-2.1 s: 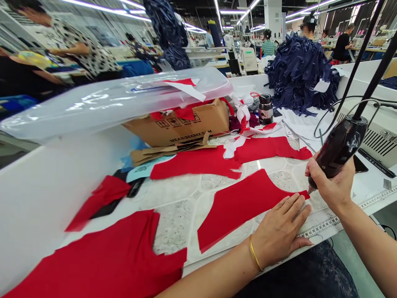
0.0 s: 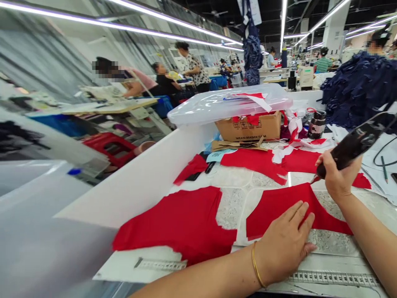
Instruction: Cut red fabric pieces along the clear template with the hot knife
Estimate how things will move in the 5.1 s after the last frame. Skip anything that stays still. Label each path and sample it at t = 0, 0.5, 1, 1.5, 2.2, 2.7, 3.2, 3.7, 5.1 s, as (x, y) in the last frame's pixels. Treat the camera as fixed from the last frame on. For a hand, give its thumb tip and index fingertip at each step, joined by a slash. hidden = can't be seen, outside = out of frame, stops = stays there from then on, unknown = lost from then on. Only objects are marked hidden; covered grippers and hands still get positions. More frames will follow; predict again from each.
black hot knife: (349, 150) (306, 173) (268, 179) (254, 188) (253, 208) (283, 160) (279, 155) (281, 160) (299, 152)
left hand: (317, 245)/(312, 214) (298, 279)/(287, 225) (299, 277)/(288, 230) (302, 292)/(290, 237) outside/(287, 249) (297, 266)/(284, 218) (295, 267)/(284, 219) (295, 267)/(284, 218) (295, 225)/(288, 203)
right hand: (320, 151)/(336, 148) (279, 176)/(283, 183) (238, 191)/(243, 202) (232, 195)/(241, 189) (232, 213)/(240, 199) (259, 165)/(273, 161) (255, 161)/(270, 158) (254, 168)/(263, 167) (275, 157)/(290, 154)

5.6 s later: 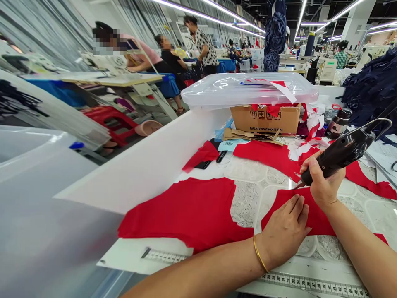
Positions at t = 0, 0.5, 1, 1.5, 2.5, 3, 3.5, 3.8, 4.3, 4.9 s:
black hot knife: (337, 155) (355, 156) (367, 156) (367, 155) (378, 163) (348, 208) (347, 210) (359, 209) (380, 212) outside
left hand: (312, 228)/(306, 206) (312, 227)/(308, 206) (312, 225)/(309, 206) (311, 225)/(309, 206) (298, 209)/(306, 199) (298, 208)/(300, 207) unknown
right hand: (308, 157)/(315, 160) (322, 155)/(334, 157) (337, 152)/(353, 153) (336, 153)/(346, 158) (352, 154)/(369, 156) (310, 214)/(314, 202) (308, 212)/(309, 217) (329, 207)/(336, 197) (351, 207)/(361, 196) (373, 206)/(384, 195)

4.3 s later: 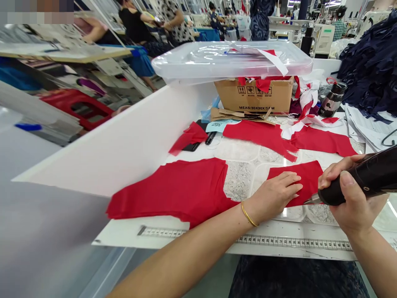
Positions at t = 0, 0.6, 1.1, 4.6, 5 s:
black hot knife: (365, 177) (375, 180) (381, 183) (328, 133) (328, 133)
red fabric piece: (305, 182) (305, 182) (305, 182) (246, 180) (201, 187)
left hand: (296, 191)/(302, 190) (291, 201)/(311, 199) (292, 202)/(311, 197) (216, 155)/(218, 155) (158, 166)/(166, 165)
right hand: (339, 171)/(349, 161) (359, 169)/(371, 160) (377, 172)/(388, 163) (291, 199)/(296, 194) (243, 212)/(247, 212)

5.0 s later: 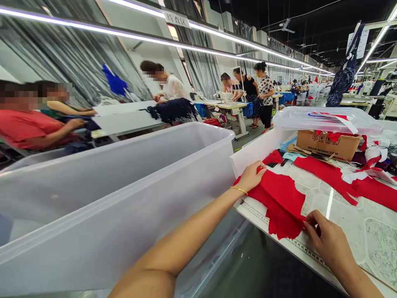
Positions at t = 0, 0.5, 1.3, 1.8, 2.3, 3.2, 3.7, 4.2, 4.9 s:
red fabric piece: (279, 191) (274, 193) (275, 200) (268, 186) stops
red fabric piece: (377, 190) (377, 190) (377, 190) (377, 190) (393, 197) outside (384, 268) (373, 265) (368, 247)
left hand: (262, 169)/(265, 171) (252, 172)/(256, 171) (288, 181)/(291, 181) (356, 196)/(358, 198) (351, 191)/(351, 192) (365, 220)/(364, 222) (331, 217)/(329, 217) (321, 207)/(323, 210) (326, 202)/(329, 204)
right hand: (306, 220)/(306, 224) (320, 234)/(319, 232) (356, 239)/(348, 228) (379, 230)/(369, 214) (392, 227)/(383, 217) (392, 241)/(379, 236) unknown

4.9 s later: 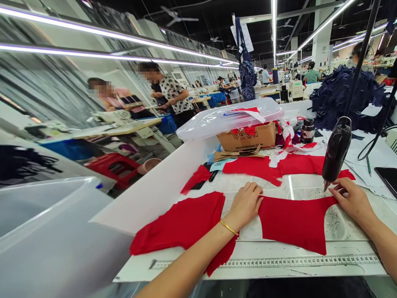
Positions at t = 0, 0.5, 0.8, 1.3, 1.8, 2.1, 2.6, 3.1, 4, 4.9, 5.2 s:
red fabric piece: (293, 220) (292, 218) (291, 216) (293, 215) (293, 211) (293, 211) (291, 212) (291, 211) (284, 206) stops
sheer red mesh piece: (252, 166) (252, 166) (252, 166) (252, 166) (252, 166) (252, 166) (252, 166) (252, 166) (249, 167) (282, 275) (290, 256)
left hand: (259, 198)/(263, 198) (271, 216)/(276, 205) (268, 215)/(273, 204) (268, 213)/(272, 204) (269, 212)/(272, 202) (268, 212)/(272, 202) (274, 191)/(277, 190) (275, 183)/(275, 185) (275, 189)/(270, 182) (256, 282)/(252, 283) (266, 230)/(265, 233)
right hand: (330, 186)/(330, 187) (340, 189)/(336, 185) (338, 190)/(332, 186) (339, 187)/(333, 184) (335, 189)/(328, 187) (336, 188)/(329, 186) (338, 188)/(332, 184) (354, 196)/(352, 190) (281, 177)/(282, 181) unknown

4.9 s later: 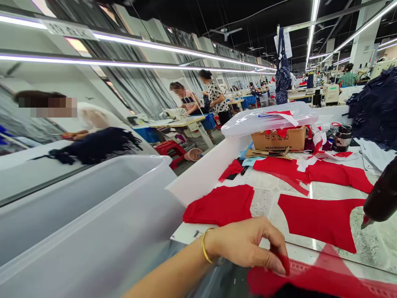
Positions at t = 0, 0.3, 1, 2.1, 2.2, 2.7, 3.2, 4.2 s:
black hot knife: (384, 193) (384, 193) (384, 193) outside outside outside outside outside
sheer red mesh piece: (323, 276) (320, 264) (315, 222) (310, 211) stops
left hand: (293, 274)/(284, 275) (292, 231)/(290, 234) (292, 201)/(286, 204) (379, 239)/(365, 208) (381, 239)/(365, 207) (381, 239)/(369, 207) (382, 239)/(369, 207) (384, 241)/(371, 208)

